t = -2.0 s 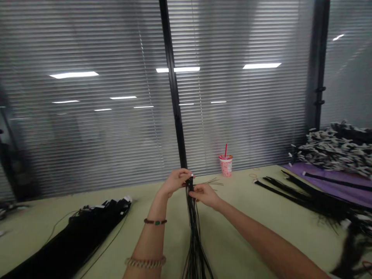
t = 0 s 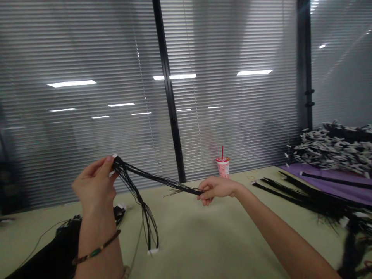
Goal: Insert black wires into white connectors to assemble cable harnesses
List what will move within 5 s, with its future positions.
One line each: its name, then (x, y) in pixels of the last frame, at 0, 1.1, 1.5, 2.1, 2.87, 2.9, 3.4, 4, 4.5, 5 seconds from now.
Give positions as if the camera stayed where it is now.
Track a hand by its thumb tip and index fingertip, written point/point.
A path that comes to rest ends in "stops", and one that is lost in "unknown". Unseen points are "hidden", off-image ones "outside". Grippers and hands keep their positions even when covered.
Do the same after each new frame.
black wire harness with white connectors: (139, 190) (162, 195) (165, 199) (188, 197) (196, 196) (197, 195) (196, 193) (142, 188) (148, 186) (156, 189)
left hand: (115, 159)/(109, 159) (145, 149)/(147, 146) (156, 166)/(152, 144) (177, 168)/(177, 153) (189, 167)/(188, 157) (189, 167)/(188, 157) (189, 159)/(190, 162) (119, 160)/(131, 163) (112, 153)/(139, 149) (106, 162)/(136, 153)
right hand: (201, 200)/(199, 201) (201, 208)/(199, 205) (207, 204)/(199, 198) (202, 191)/(198, 183) (200, 182)/(196, 178) (200, 182)/(196, 176) (203, 182)/(200, 182) (207, 197)/(203, 199) (208, 190)/(196, 190) (194, 190)/(193, 202)

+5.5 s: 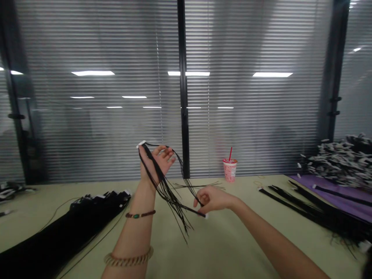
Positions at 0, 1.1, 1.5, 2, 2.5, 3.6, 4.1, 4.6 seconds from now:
black wire harness with white connectors: (166, 188) (195, 206) (191, 202) (203, 211) (203, 208) (199, 233) (180, 205) (176, 197)
left hand: (144, 146)/(165, 149) (187, 174)/(185, 177) (185, 175)/(185, 168) (199, 186)/(200, 191) (199, 192)/(201, 201) (194, 201)/(199, 207) (173, 183)/(177, 182) (173, 181)/(176, 179)
right hand: (200, 217)/(196, 209) outside/(220, 258) (230, 262)/(223, 252) (205, 187)/(207, 196) (204, 190)/(206, 199) (208, 201)/(208, 213) (208, 200)/(208, 209) (212, 197)/(212, 203)

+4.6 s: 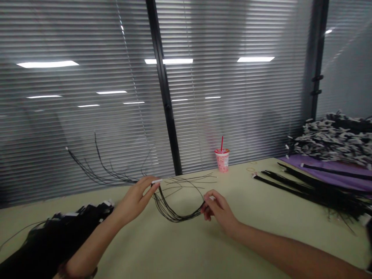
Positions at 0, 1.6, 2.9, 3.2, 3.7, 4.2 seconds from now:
black wire harness with white connectors: (163, 203) (169, 216) (192, 239) (202, 239) (201, 238) (202, 234)
left hand: (158, 185)/(162, 181) (190, 225)/(190, 218) (192, 216)/(192, 212) (196, 219)/(198, 216) (199, 221)/(201, 207) (203, 235)/(203, 210)

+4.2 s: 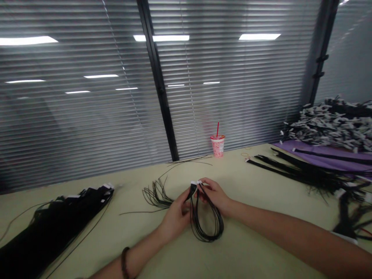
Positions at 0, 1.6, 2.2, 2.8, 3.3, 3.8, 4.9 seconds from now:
black wire harness with white connectors: (195, 209) (179, 216) (191, 211) (188, 213) (189, 214) (190, 214) (177, 225)
right hand: (197, 184)/(197, 187) (187, 207)/(188, 206) (193, 191)/(194, 195) (196, 191)/(194, 191) (193, 194)/(194, 196) (193, 199)/(195, 197) (188, 211)/(191, 207)

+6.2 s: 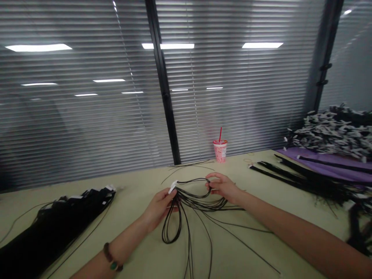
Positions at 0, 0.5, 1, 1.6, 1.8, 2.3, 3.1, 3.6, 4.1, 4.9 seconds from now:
black wire harness with white connectors: (194, 205) (197, 208) (195, 211) (198, 207) (198, 204) (209, 214) (210, 216) (211, 216) (211, 215) (215, 220)
left hand: (178, 191)/(180, 194) (183, 196)/(185, 199) (182, 195)/(183, 199) (180, 194)/(182, 198) (179, 193)/(181, 196) (193, 207)/(197, 208) stops
right hand: (210, 184)/(207, 179) (203, 194)/(202, 189) (195, 232)/(201, 208) (206, 217)/(203, 218) (208, 210)/(203, 214) (204, 214)/(208, 221) (198, 208)/(202, 213) (201, 207)/(202, 207) (202, 209)/(206, 210) (223, 216)/(210, 214)

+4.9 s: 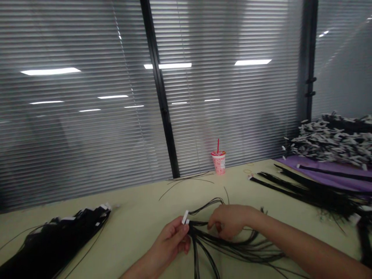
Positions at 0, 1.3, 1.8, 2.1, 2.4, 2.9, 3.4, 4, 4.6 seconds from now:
black wire harness with white connectors: (215, 240) (218, 240) (221, 244) (215, 236) (217, 239) (218, 259) (220, 273) (218, 269) (217, 254)
left hand: (190, 226)/(195, 227) (190, 227)/(194, 228) (191, 229)/(194, 231) (190, 223)/(193, 225) (192, 225)/(194, 227) (192, 246)/(197, 249) (196, 260)/(198, 265) (193, 249)/(202, 246) (184, 238)/(191, 240)
right hand: (224, 235)/(211, 233) (226, 219)/(231, 220) (215, 199)/(213, 200) (214, 222)/(213, 220) (203, 228)/(205, 234) (203, 244)/(207, 250) (211, 260)/(218, 263) (209, 254)/(209, 256) (241, 176)/(239, 182)

